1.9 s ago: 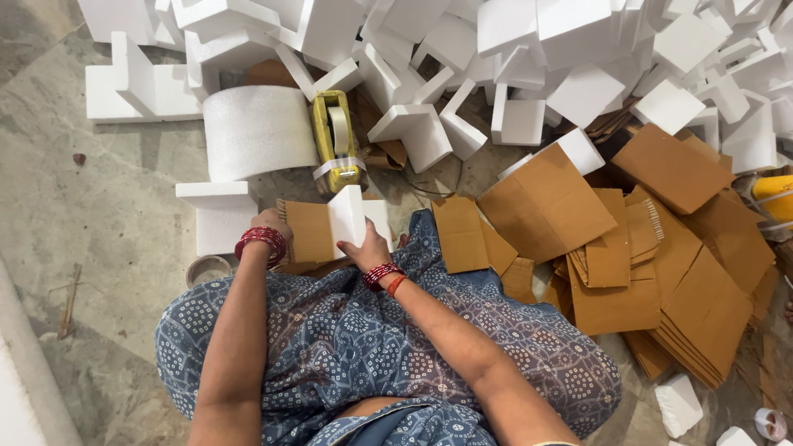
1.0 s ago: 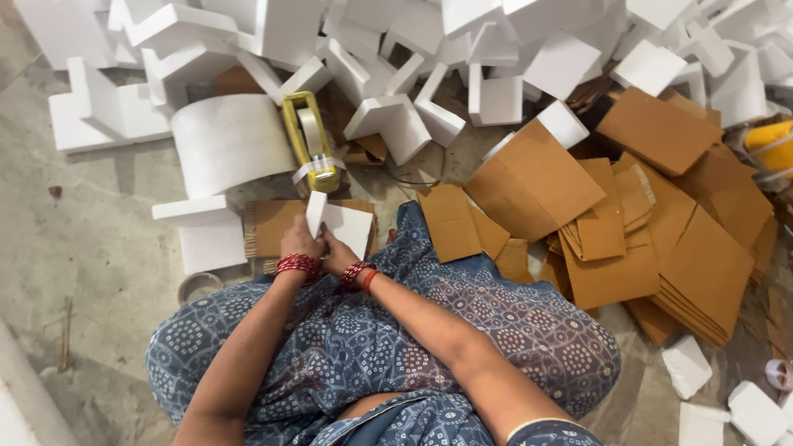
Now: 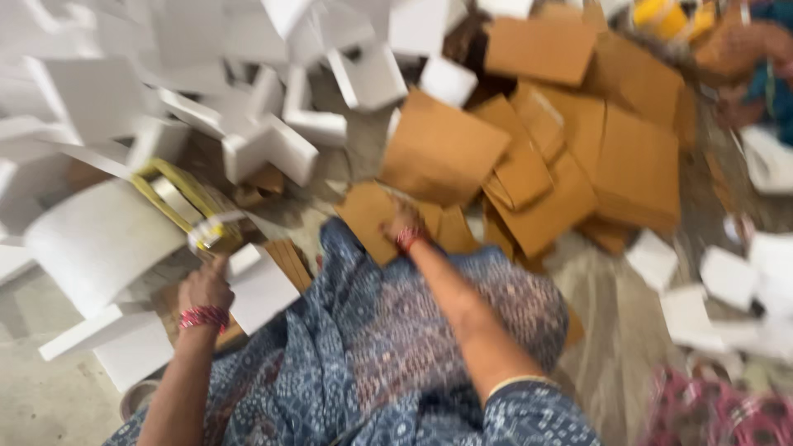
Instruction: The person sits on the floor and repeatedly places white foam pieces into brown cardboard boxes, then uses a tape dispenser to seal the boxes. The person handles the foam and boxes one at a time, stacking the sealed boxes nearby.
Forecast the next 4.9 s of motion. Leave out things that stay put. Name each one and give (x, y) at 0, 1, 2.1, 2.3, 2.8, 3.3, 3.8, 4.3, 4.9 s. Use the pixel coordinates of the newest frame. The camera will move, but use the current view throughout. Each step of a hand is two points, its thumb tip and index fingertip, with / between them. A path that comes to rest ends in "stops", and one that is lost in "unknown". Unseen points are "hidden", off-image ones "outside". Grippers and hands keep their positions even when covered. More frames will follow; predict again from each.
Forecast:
white L-shaped foam piece: (259, 287) (267, 285) (263, 287) (262, 287) (249, 284) (236, 299) (261, 267) (256, 262) (253, 264)
folded brown cardboard piece: (374, 219) (367, 213) (362, 181) (320, 230) (286, 285) (282, 285) (281, 299) (278, 290) (279, 289)
left hand: (220, 282)/(226, 260) (232, 272)/(238, 258) (230, 272)/(234, 261) (232, 272)/(235, 260) (253, 271)/(242, 252) (238, 255)/(247, 260) (241, 271)/(239, 269) (231, 273)/(230, 267) (238, 278)/(235, 268)
right hand: (381, 224)/(397, 195) (377, 211)/(368, 190) (359, 197)/(366, 186) (329, 245)/(326, 234) (293, 294)/(288, 286) (292, 295)/(294, 283) (266, 277)/(274, 247) (274, 266)/(272, 246) (269, 277)/(247, 241)

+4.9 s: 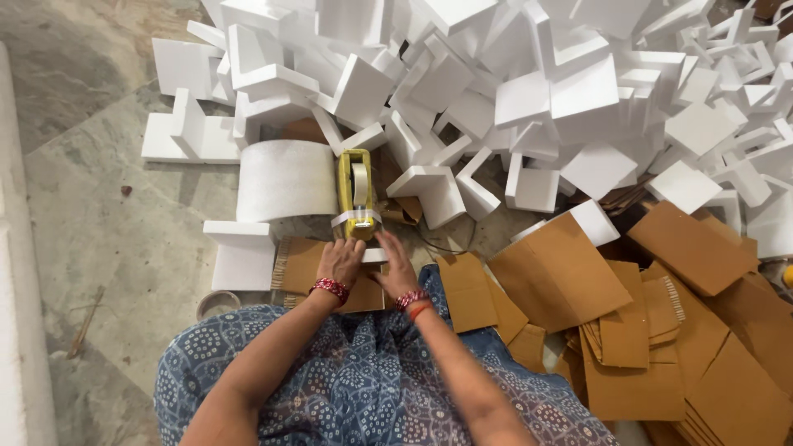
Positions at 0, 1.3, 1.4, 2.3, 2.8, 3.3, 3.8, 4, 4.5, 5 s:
left hand: (353, 259)/(358, 251) (345, 260)/(356, 240) (344, 262)/(353, 245) (345, 262)/(356, 250) (347, 269)/(357, 254) (345, 270)/(356, 256) (349, 270)/(355, 256) (349, 271)/(352, 260) (352, 265)/(354, 252) (343, 259)/(341, 240)
right hand: (371, 274)/(379, 237) (376, 210)/(376, 211) (374, 209)/(372, 214) (376, 286)/(378, 287) (372, 272)/(378, 269) (372, 232)/(370, 238) (361, 246)/(365, 250) (363, 258)/(371, 263) (371, 270)/(370, 247) (376, 249)/(380, 234)

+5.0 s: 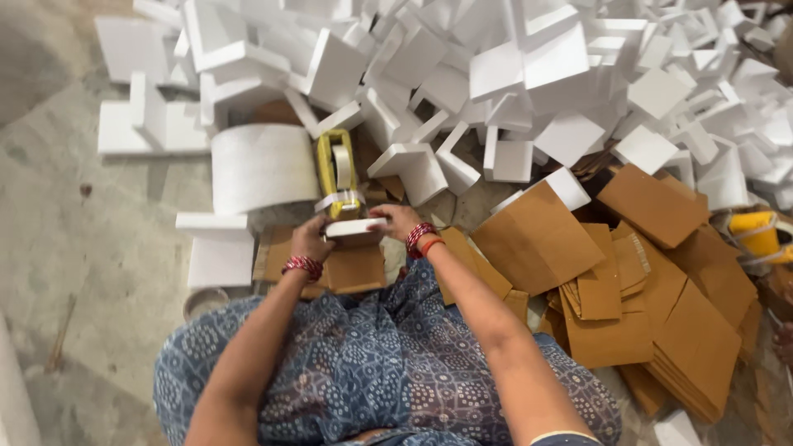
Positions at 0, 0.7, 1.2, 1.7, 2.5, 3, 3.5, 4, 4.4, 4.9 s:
white L-shaped foam piece: (356, 229) (373, 231) (371, 235) (370, 237) (362, 239) (362, 240) (361, 241) (358, 241) (383, 227) (396, 212)
folded brown cardboard piece: (354, 264) (356, 267) (357, 266) (356, 267) (365, 270) (365, 273) (363, 273) (367, 278) (375, 261) (390, 238)
left hand: (337, 240)/(335, 222) (353, 243)/(353, 222) (347, 248)/(357, 224) (348, 236)/(349, 224) (358, 250)/(353, 234) (359, 247)/(352, 232) (350, 243)/(357, 226) (347, 239)/(353, 232) (365, 251)/(355, 235) (368, 239)/(358, 222)
right hand: (369, 228)/(372, 213) (363, 251)/(362, 255) (352, 255)/(350, 251) (354, 268)/(353, 264) (349, 209)/(353, 217) (345, 218)/(354, 222) (360, 238)/(374, 233) (361, 256)/(360, 233) (392, 239)/(409, 228) (411, 232)/(430, 230)

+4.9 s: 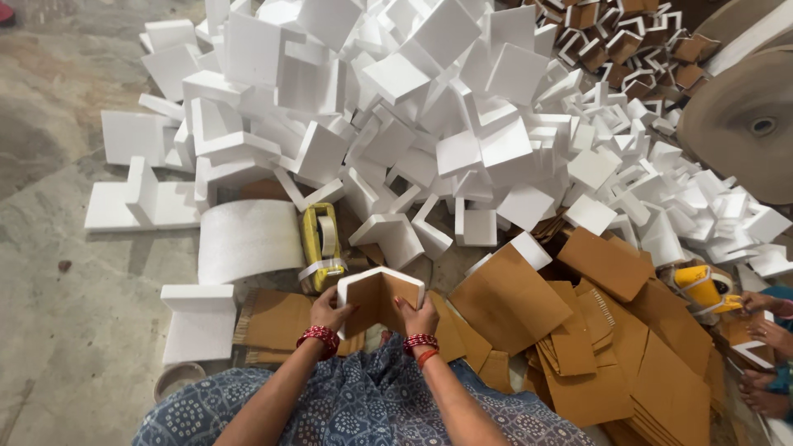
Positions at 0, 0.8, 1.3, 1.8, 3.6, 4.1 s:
white L-shaped foam piece: (380, 279) (346, 298) (348, 298) (344, 295) (334, 321) (357, 310)
folded brown cardboard piece: (375, 305) (341, 335) (343, 332) (337, 331) (357, 348) (379, 334)
left hand: (355, 306)/(345, 291) (342, 296)/(351, 287) (339, 305)/(346, 291) (334, 302)/(338, 291) (356, 311)/(350, 305) (379, 295)/(377, 293)
right hand: (395, 298)/(413, 295) (354, 300)/(359, 287) (355, 260)/(359, 261) (356, 294)/(357, 297) (359, 296)/(349, 295) (358, 293)/(344, 274)

